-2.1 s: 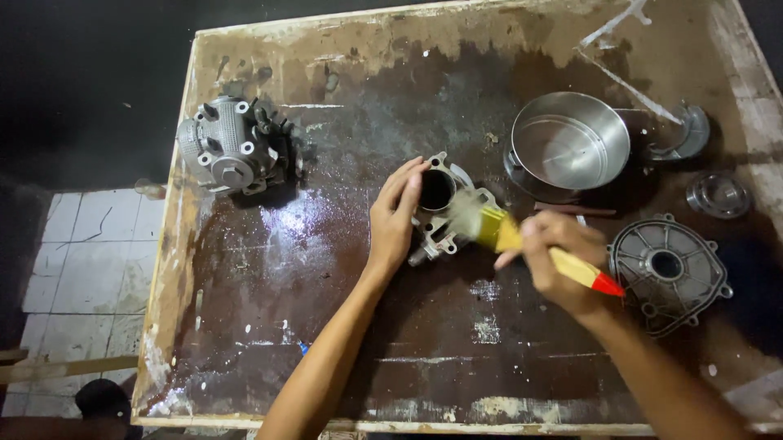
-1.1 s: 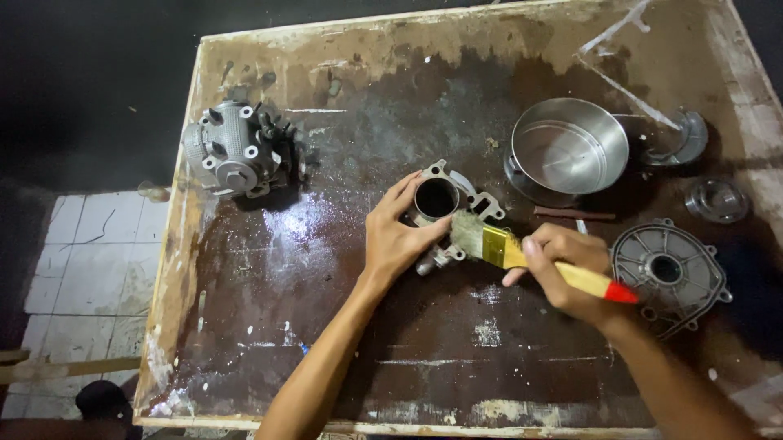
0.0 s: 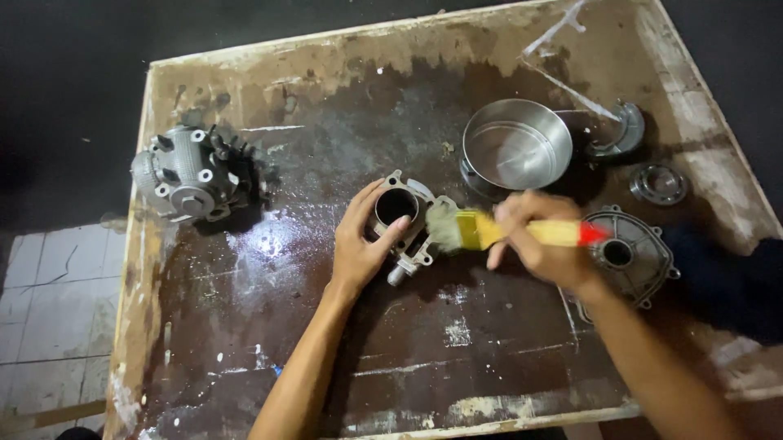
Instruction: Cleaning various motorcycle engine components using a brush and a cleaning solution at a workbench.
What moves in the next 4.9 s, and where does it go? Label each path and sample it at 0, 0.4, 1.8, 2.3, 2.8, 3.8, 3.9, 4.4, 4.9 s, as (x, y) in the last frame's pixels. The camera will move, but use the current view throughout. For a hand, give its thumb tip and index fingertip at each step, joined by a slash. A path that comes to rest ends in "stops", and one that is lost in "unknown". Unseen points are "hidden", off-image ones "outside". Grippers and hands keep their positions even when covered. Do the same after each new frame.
yellow paintbrush with red tip: (511, 231) (499, 158) (496, 234) (491, 248) (496, 243) (497, 236) (494, 234) (502, 232) (494, 250)
right hand: (502, 216)/(509, 228) (496, 135)/(509, 148) (483, 224)/(488, 239) (482, 227)/(485, 234) (495, 217)/(497, 237) (480, 230)/(477, 243) (493, 216)/(498, 239) (490, 232)/(488, 236) (477, 239)/(479, 261)

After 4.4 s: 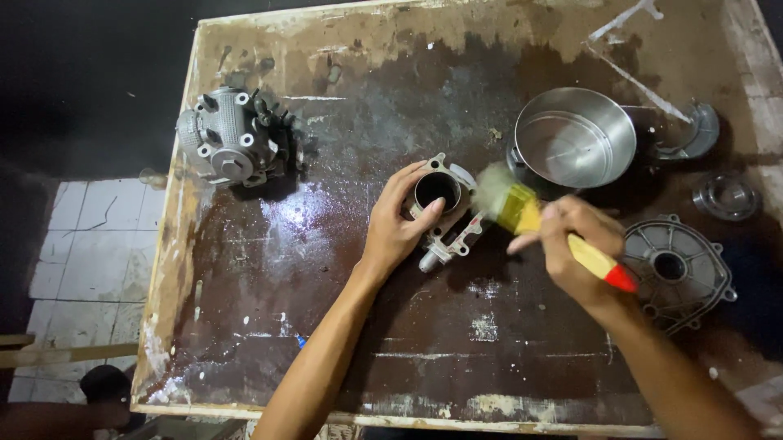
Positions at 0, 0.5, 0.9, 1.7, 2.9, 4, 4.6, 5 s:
yellow paintbrush with red tip: (548, 229) (537, 247) (545, 226) (548, 225) (536, 241) (556, 236) (561, 249) (562, 234)
left hand: (440, 203)/(428, 172) (442, 204)/(430, 172) (440, 202)/(430, 171) (441, 207)/(430, 176) (434, 204)/(426, 178) (430, 243)/(451, 173) (433, 244)/(427, 202) (440, 253)/(430, 205)
right hand: (535, 227)/(532, 232) (519, 233)/(519, 257) (532, 219)/(535, 242) (530, 222)/(532, 242) (528, 228)/(527, 251) (553, 220)/(562, 240) (562, 219)/(565, 237) (551, 218)/(563, 240)

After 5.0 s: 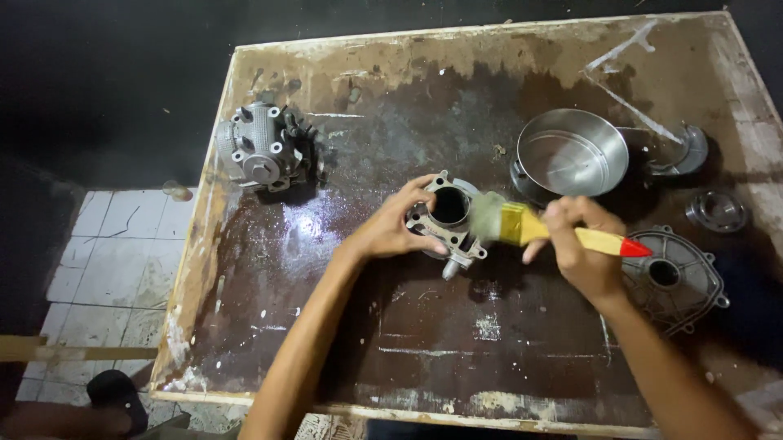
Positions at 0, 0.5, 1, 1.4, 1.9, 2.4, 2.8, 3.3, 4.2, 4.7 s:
yellow paintbrush with red tip: (553, 231) (562, 227) (555, 222) (546, 226) (539, 215) (554, 216) (559, 217) (555, 230) (572, 219) (571, 228)
left hand: (442, 252)/(432, 208) (450, 266)/(435, 222) (461, 246)/(433, 200) (449, 226)/(441, 195) (456, 227)/(437, 200) (450, 225)/(435, 198) (454, 226)/(430, 195) (447, 232)/(429, 190) (454, 237)/(438, 186) (415, 165)/(434, 173)
right hand: (543, 217)/(554, 237) (566, 203)/(574, 225) (553, 197)/(554, 217) (529, 211)/(535, 229) (531, 199)/(534, 208) (548, 194)/(550, 210) (542, 203)/(543, 218) (535, 222)/(546, 242) (565, 202)/(579, 222) (576, 204)/(579, 216)

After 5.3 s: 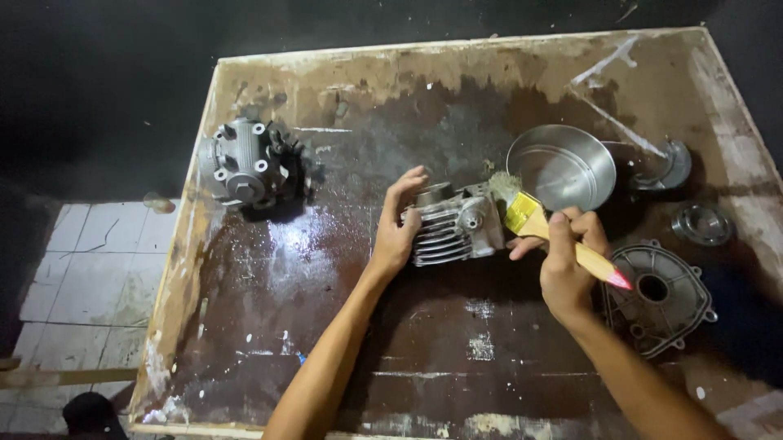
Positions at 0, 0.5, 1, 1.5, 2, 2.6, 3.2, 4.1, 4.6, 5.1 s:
grey finned engine cylinder block: (453, 225) (453, 225) (446, 228) (440, 226) (434, 229) (432, 235) (430, 231) (443, 230) (434, 229) (446, 232)
yellow paintbrush with red tip: (558, 233) (556, 235) (576, 226) (554, 239) (555, 239) (547, 250) (559, 243) (563, 236) (546, 237) (499, 264)
left hand: (419, 206)/(421, 183) (448, 272)/(428, 212) (431, 265)/(427, 218) (419, 259)/(421, 205) (411, 251)/(416, 204) (408, 235)/(406, 199) (415, 219)/(412, 187) (416, 224)/(402, 187) (413, 229)/(398, 196) (424, 235)/(407, 204)
right hand: (558, 220)/(565, 235) (558, 218)/(559, 232) (579, 210)/(587, 222) (552, 217)/(555, 229) (561, 217)/(568, 228) (550, 229)/(557, 238) (561, 225)/(570, 239) (565, 218)/(573, 234) (537, 221)/(547, 240) (514, 223)/(522, 252)

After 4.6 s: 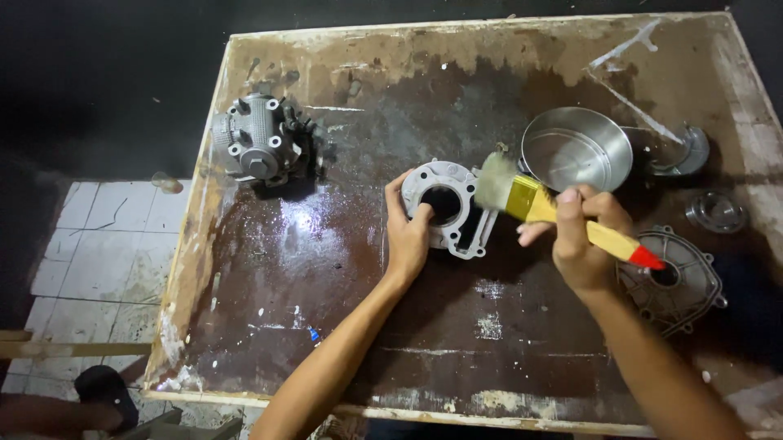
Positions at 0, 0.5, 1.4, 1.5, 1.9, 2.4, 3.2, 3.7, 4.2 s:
yellow paintbrush with red tip: (565, 216) (516, 243) (506, 213) (474, 250) (497, 229) (543, 261) (568, 264) (511, 260) (489, 239)
left hand: (425, 207)/(411, 173) (437, 213)/(420, 181) (406, 200)/(416, 179) (404, 198)/(417, 182) (401, 196)/(419, 176) (415, 198)/(419, 174) stops
right hand: (557, 200)/(567, 220) (534, 201)/(540, 231) (512, 192)/(515, 220) (470, 231)/(482, 252) (483, 228)/(497, 250) (526, 246)/(545, 276) (545, 252)/(558, 273) (497, 261)/(518, 276) (468, 248)/(481, 257)

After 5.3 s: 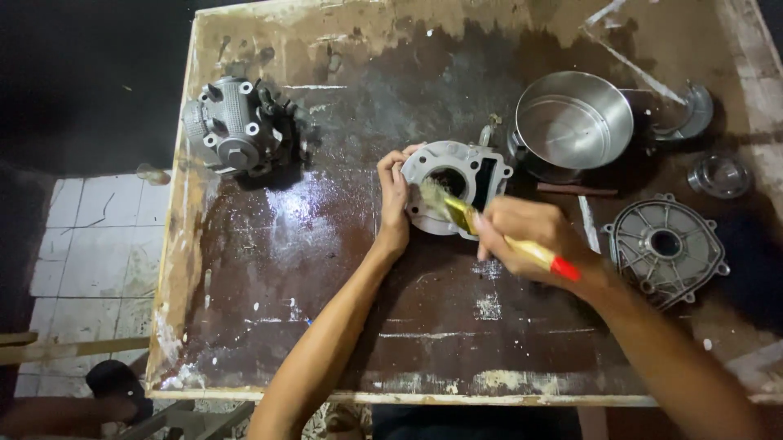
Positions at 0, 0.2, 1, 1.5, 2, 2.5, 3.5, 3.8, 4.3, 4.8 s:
grey finned engine cylinder block: (454, 187) (454, 191) (452, 188) (451, 189) (448, 190) (457, 188) (558, 116) (698, 7) (650, 44) (648, 38)
yellow paintbrush with red tip: (499, 231) (544, 229) (572, 227) (541, 229) (572, 223) (565, 237) (678, 157) outside (738, 57) (732, 56)
left hand: (397, 170)/(407, 156) (399, 172)/(406, 155) (417, 176)/(405, 154) (420, 178)/(403, 156) (425, 181)/(404, 160) (433, 190)/(413, 149) (533, 105)/(508, 57) outside (637, 22)/(624, 12) (642, 4)/(599, 13)
right hand: (510, 198)/(515, 222) (542, 198)/(549, 228) (570, 206)/(576, 228) (545, 208)/(546, 224) (576, 192)/(572, 213) (535, 200)/(541, 206) (623, 124)/(650, 171) outside/(741, 47) (702, 16)/(701, 55) (699, 4)/(711, 59)

